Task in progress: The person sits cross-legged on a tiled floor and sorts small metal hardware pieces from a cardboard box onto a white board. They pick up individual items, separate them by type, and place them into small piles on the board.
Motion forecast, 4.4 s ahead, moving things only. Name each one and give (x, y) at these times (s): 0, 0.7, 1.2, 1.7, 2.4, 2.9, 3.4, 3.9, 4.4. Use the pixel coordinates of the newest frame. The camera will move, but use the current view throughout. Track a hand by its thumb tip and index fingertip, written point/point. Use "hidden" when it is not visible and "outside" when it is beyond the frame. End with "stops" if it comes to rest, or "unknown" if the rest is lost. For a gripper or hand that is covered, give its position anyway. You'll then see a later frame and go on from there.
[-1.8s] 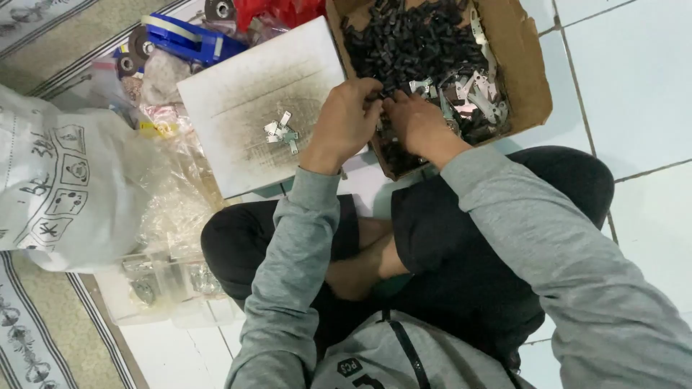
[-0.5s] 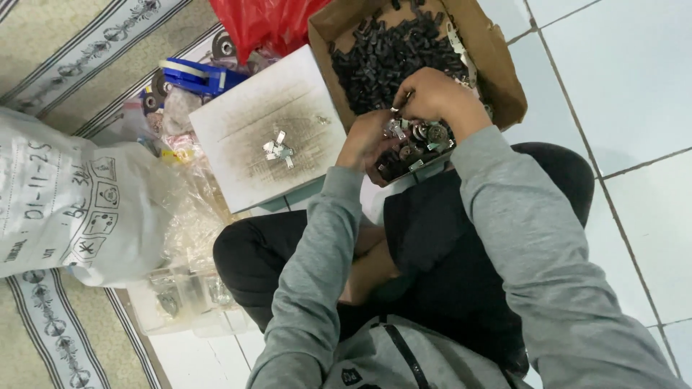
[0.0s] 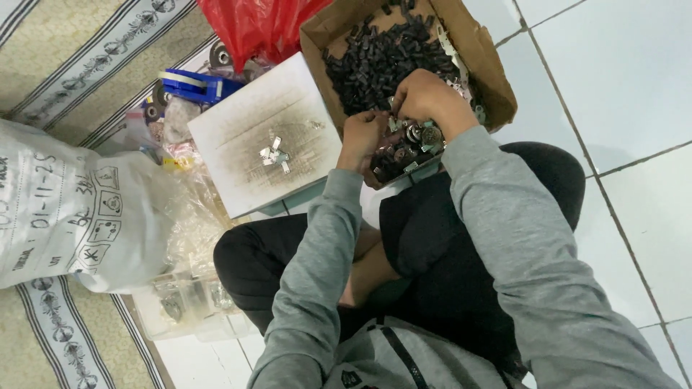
small bunch of silver metal clips: (393, 107) (393, 110) (331, 131) (263, 145) (260, 143) (255, 148) hidden hidden hidden
left hand: (385, 113)/(393, 118) (392, 116)/(395, 115) (328, 124)/(328, 116) (251, 155)/(251, 145) (248, 154)/(249, 141) (246, 152)/(246, 139) (382, 134)/(385, 138) (389, 111)/(394, 99) (378, 116)/(381, 113)
right hand: (411, 114)/(394, 118) (398, 116)/(391, 108) (329, 126)/(330, 113) (274, 142)/(272, 131) (274, 137)/(268, 131) (270, 128)/(259, 125) (411, 132)/(409, 123) (426, 98)/(419, 92) (407, 99)/(395, 93)

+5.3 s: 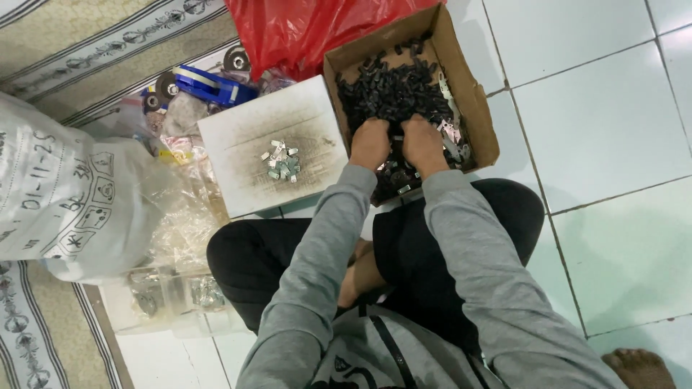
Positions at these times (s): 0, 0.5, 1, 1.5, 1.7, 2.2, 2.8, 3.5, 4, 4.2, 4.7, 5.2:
small clear plastic bag: hidden hidden hidden hidden hidden hidden hidden hidden (169, 176) (188, 197) (276, 194) (287, 193)
small bunch of silver metal clips: hidden hidden (339, 143) (284, 153) (278, 156) hidden hidden hidden hidden hidden hidden hidden
left hand: (383, 136)/(383, 138) (377, 130)/(377, 123) (334, 155)/(336, 150) (284, 165)/(284, 156) (266, 173)/(264, 159) (281, 183)/(270, 162) (204, 181)/(199, 175) (209, 161)/(214, 160) (169, 175)/(169, 174) (190, 192)/(182, 185) (263, 210)/(266, 205) (273, 203)/(276, 197)
right hand: (412, 134)/(405, 135) (413, 136)/(403, 135) (347, 138)/(343, 130) (297, 148)/(293, 144) (299, 149)/(292, 144) (299, 172)/(291, 152) (303, 172)/(297, 155) (303, 167)/(297, 154) (307, 168)/(300, 153) (292, 171)/(293, 153) (292, 178)/(292, 178) (298, 178)/(297, 177)

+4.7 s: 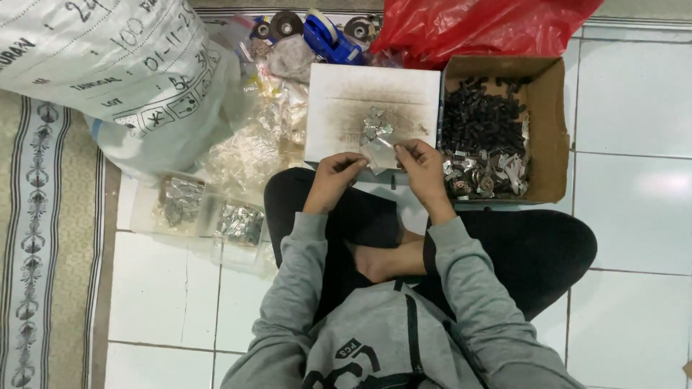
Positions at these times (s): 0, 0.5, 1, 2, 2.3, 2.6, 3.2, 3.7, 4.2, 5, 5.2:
small clear plastic bag: (379, 155) (385, 158) (385, 159) (382, 157) (382, 159) (387, 155) (382, 154) (377, 156) (380, 156) (353, 142) (354, 141)
left hand: (366, 163)/(367, 160) (374, 161)/(374, 158) (381, 160)/(377, 160) (383, 160)/(382, 164) (384, 160)/(383, 166) (383, 160)/(383, 167) (378, 167)/(375, 171) (377, 163)/(372, 139) (387, 172)/(385, 144) (369, 147)/(355, 126) (367, 146)/(354, 126)
right hand: (398, 146)/(396, 147) (400, 149)/(398, 148) (407, 152)/(419, 139) (384, 168)/(385, 161) (386, 166)/(385, 163) (400, 155)/(397, 156) (391, 158)/(390, 154) (388, 157)/(386, 153) (392, 155)/(391, 151) (372, 143)/(372, 119) (380, 135)/(373, 122)

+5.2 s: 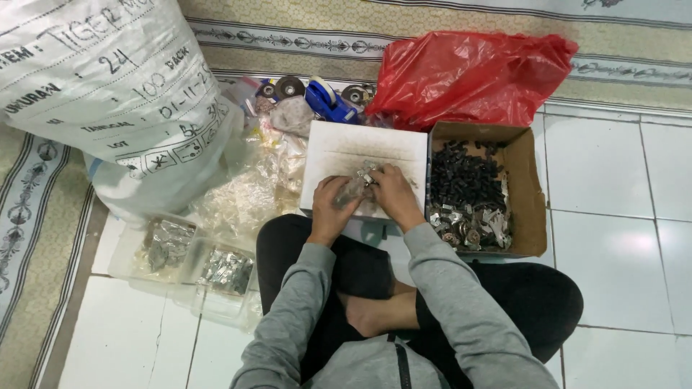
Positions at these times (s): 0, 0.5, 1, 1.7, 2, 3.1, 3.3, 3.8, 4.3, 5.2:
small clear plastic bag: (350, 191) (351, 189) (355, 185) (353, 185) (351, 186) (342, 184) (342, 184) (345, 184) (345, 182) (321, 173)
left hand: (363, 197)/(351, 178) (364, 194)/(354, 175) (364, 192)/(355, 172) (365, 188)/(355, 169) (364, 188)/(355, 168) (358, 183)/(344, 167) (357, 183)/(343, 167) (360, 184)/(347, 166) (358, 184)/(345, 166) (338, 171)/(320, 159)
right hand: (374, 187)/(368, 175) (376, 181)/(375, 171) (367, 171)/(370, 162) (366, 174)/(362, 170) (359, 174)/(355, 167) (366, 179)/(361, 174) (370, 174)/(368, 167) (358, 168)/(357, 156) (361, 172)/(358, 165) (345, 149)/(359, 134)

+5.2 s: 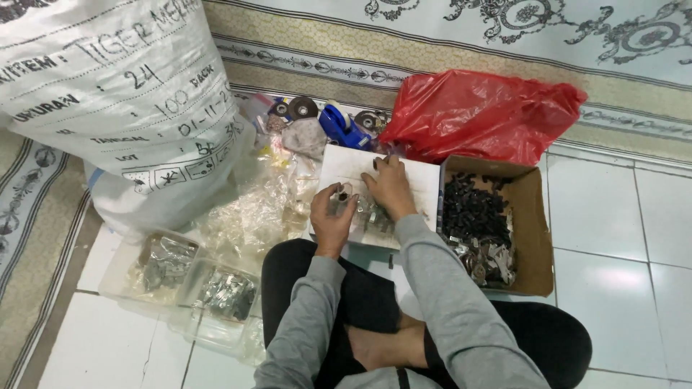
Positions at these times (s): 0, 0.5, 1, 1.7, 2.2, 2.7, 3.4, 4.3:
small clear plastic bag: (339, 199) (342, 203) (356, 206) (352, 205) (357, 205) stops
left hand: (357, 197)/(340, 184) (360, 197)/(343, 183) (372, 206)/(358, 188) (369, 202)/(353, 189) (373, 205)/(357, 189) stops
right hand: (363, 176)/(377, 161) (375, 206)/(371, 199) (383, 188)/(384, 181) (374, 229)/(398, 207) (383, 203)/(386, 204) (387, 188)/(389, 183) (360, 195)/(360, 187) (368, 200)/(368, 197)

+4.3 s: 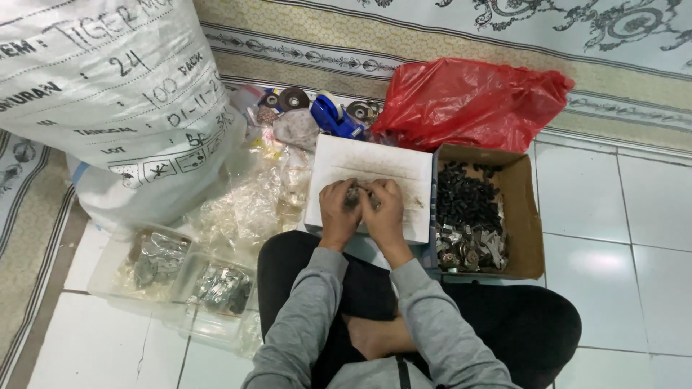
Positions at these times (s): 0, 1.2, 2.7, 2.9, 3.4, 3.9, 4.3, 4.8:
small clear plastic bag: (351, 198) (341, 192) (339, 191) (341, 191) (347, 194) (345, 192) (354, 197) (360, 198)
left hand: (365, 197)/(354, 180) (358, 189)/(339, 172) (355, 189)/(333, 171) (356, 190)/(336, 173) (363, 194)/(346, 174) (362, 191)/(342, 172) (369, 195)/(352, 174) (371, 200)/(359, 177)
right hand: (363, 189)/(363, 186) (369, 206)/(373, 199) (364, 205)/(361, 187) (362, 197)/(360, 192) (375, 180)/(373, 177) (382, 187)/(379, 176) (379, 207)/(376, 198) (378, 190)/(373, 184)

